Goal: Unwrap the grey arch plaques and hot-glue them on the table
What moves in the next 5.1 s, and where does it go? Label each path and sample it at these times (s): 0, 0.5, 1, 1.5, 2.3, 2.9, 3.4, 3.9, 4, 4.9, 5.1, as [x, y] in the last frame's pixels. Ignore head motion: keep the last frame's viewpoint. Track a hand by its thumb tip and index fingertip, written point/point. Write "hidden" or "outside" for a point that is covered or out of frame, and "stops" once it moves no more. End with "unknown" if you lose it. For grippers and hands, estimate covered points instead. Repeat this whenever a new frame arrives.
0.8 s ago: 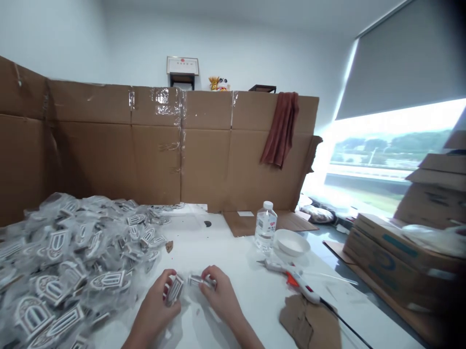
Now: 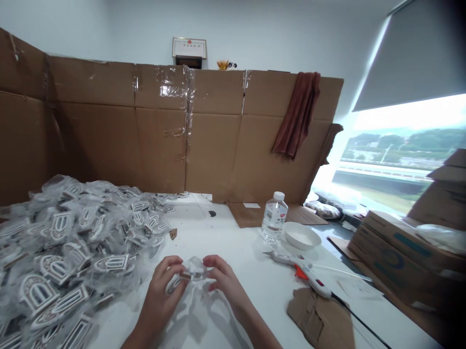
grey arch plaque: [196, 270] [200, 276] [200, 275] [199, 281] [205, 284] [203, 283] [207, 283] [205, 280] [204, 277] [208, 296] [208, 296]
grey arch plaque: [173, 283] [179, 280] [181, 280] [181, 281] [181, 286] [179, 293] [179, 272] [180, 285] [179, 286] [182, 291] [182, 292]
left hand: [182, 277]/[186, 274] [178, 279]/[186, 272] [176, 277]/[180, 276] [171, 276]/[174, 282] [171, 277]/[171, 285] [178, 280]/[178, 288] [175, 266]/[172, 276] [177, 276]/[175, 278] [175, 277]/[176, 279] [175, 283]/[175, 272] [173, 286]/[175, 276]
right hand: [210, 274]/[204, 262] [207, 264]/[208, 270] [212, 278]/[212, 278] [210, 275]/[207, 276] [210, 271]/[210, 277] [210, 263]/[212, 270] [211, 266]/[212, 269] [213, 270]/[208, 273] [211, 269]/[206, 272] [235, 246]/[242, 246] [221, 255]/[223, 248]

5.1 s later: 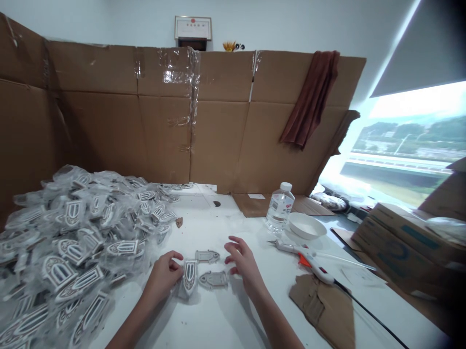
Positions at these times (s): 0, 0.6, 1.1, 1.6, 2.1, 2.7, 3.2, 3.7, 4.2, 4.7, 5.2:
grey arch plaque: [189, 276] [193, 281] [193, 268] [202, 274] stops
grey arch plaque: [123, 248] [123, 248] [123, 248] [123, 248] [123, 248] [184, 277] [185, 275] [209, 276] [203, 277] [201, 283] [198, 290]
clear plastic wrapper: hidden [190, 294] [194, 264] [208, 254] hidden hidden hidden hidden hidden hidden hidden
clear plastic wrapper: hidden hidden hidden hidden hidden [182, 275] [178, 272] [203, 272] [198, 278] [203, 273] hidden
left hand: [181, 271]/[182, 261] [184, 280]/[188, 262] [188, 268]/[196, 258] [162, 250]/[166, 235] [148, 252]/[156, 237] [183, 256]/[180, 248] [175, 248]/[168, 241] [173, 254]/[176, 245] [176, 254]/[179, 251] [194, 263]/[195, 242] [171, 252]/[174, 237]
right hand: [227, 243]/[229, 237] [195, 282]/[188, 264] [201, 272]/[196, 273] [218, 243]/[219, 245] [225, 237]/[223, 233] [201, 283]/[189, 264] [201, 265]/[201, 264] [215, 248]/[212, 250] [215, 257]/[210, 256] [208, 262]/[204, 251] [238, 234]/[254, 221]

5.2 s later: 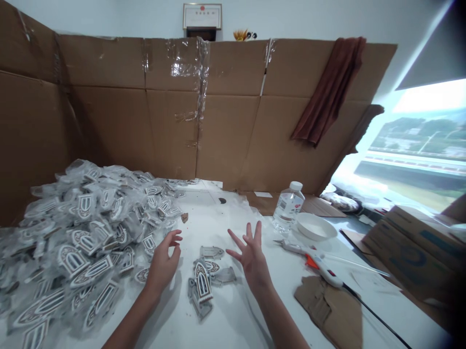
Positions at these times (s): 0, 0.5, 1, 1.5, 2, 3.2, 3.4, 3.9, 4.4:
grey arch plaque: [143, 275] [139, 273] [194, 259] [199, 276] [204, 264] [217, 281] stops
grey arch plaque: [149, 243] [149, 243] [149, 243] [149, 243] [149, 243] [150, 242] [165, 249] [166, 251] [198, 265]
left hand: [177, 246]/[180, 232] [165, 263]/[170, 259] [185, 250]/[185, 244] [191, 255]/[196, 252] [194, 251]/[194, 248] [163, 251]/[167, 247] [161, 247]/[167, 245] [161, 254]/[165, 241] [199, 258]/[193, 244]
right hand: [245, 233]/[262, 220] [233, 238]/[231, 227] [205, 266]/[203, 251] [207, 267]/[205, 269] [210, 259]/[209, 252] [234, 234]/[233, 232] [229, 235]/[229, 234] [225, 239]/[223, 237] [202, 263]/[205, 265]

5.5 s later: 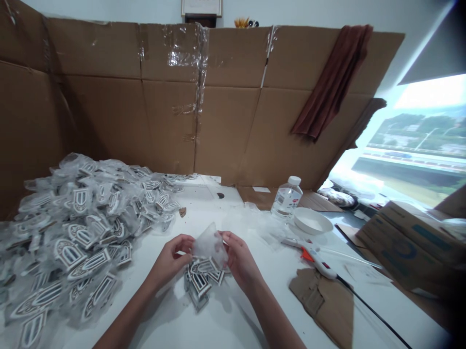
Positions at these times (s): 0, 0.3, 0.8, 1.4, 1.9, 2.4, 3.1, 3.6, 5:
grey arch plaque: [204, 266] [204, 266] [202, 257] [196, 264] [193, 250] [192, 244] [190, 244] [189, 248] [203, 243]
grey arch plaque: hidden hidden hidden [206, 263] [211, 246] [223, 240] [217, 251] [215, 250] [209, 243]
clear plastic wrapper: [209, 244] [207, 231] hidden hidden hidden hidden hidden hidden hidden
left hand: [192, 257]/[194, 243] [197, 268]/[200, 248] [198, 268]/[200, 247] [194, 253]/[202, 246] [192, 247]/[198, 236] [188, 243]/[193, 230] [190, 243]/[189, 232] [188, 242]/[192, 236] [200, 251]/[192, 233]
right hand: [222, 235]/[220, 239] [242, 226]/[242, 228] [213, 256]/[211, 250] [210, 249]/[206, 244] [217, 238]/[215, 236] [215, 245]/[214, 246] [211, 257]/[207, 257] [211, 243]/[212, 264] [203, 248]/[203, 250]

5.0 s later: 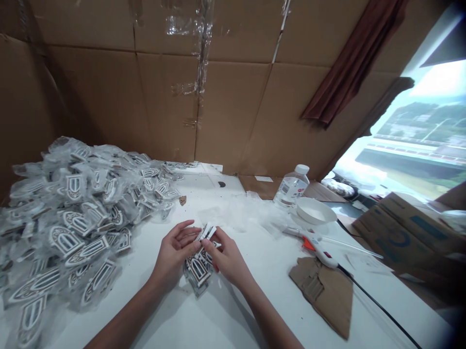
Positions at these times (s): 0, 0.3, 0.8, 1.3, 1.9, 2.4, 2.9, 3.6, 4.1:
grey arch plaque: [205, 233] [204, 233] [192, 237] [191, 240] [192, 237] [192, 237] [188, 242] stops
grey arch plaque: [210, 233] [210, 233] [222, 233] [226, 238] [225, 240] [225, 240] [225, 240] hidden hidden
grey arch plaque: hidden hidden hidden hidden hidden hidden hidden [107, 185] [192, 236]
left hand: [201, 240]/[193, 222] [202, 241]/[194, 224] [191, 240]/[187, 221] [187, 236]/[187, 224] [192, 234]/[192, 227] [189, 231]/[190, 226] [181, 229]/[183, 221] [115, 192]/[118, 192] [184, 222]/[181, 224]
right hand: [204, 238]/[204, 239] [204, 240]/[204, 240] [217, 236]/[218, 231] [226, 233]/[223, 234] [233, 201]/[253, 196] [229, 190]/[236, 176] [239, 244]/[237, 230] [221, 248]/[219, 234] [201, 234]/[190, 238]

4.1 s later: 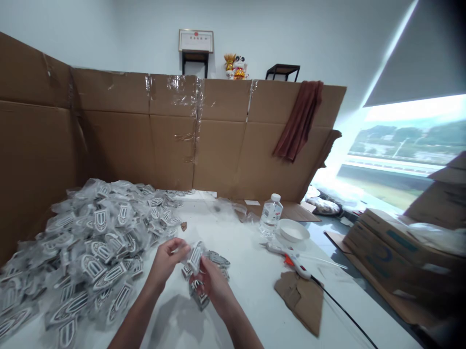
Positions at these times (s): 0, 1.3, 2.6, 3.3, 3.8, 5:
grey arch plaque: [194, 257] [224, 263] stops
grey arch plaque: hidden hidden [171, 230] [174, 239] [192, 262] [191, 259]
left hand: [189, 245]/[186, 247] [159, 229]/[158, 224] [172, 237]/[168, 233] [171, 240]/[171, 241] [180, 251]/[177, 245] [184, 230]/[183, 237]
right hand: [202, 254]/[193, 259] [217, 216]/[212, 217] [200, 241]/[197, 242] [202, 247]/[200, 247] [200, 251]/[196, 251] [194, 246]/[193, 246]

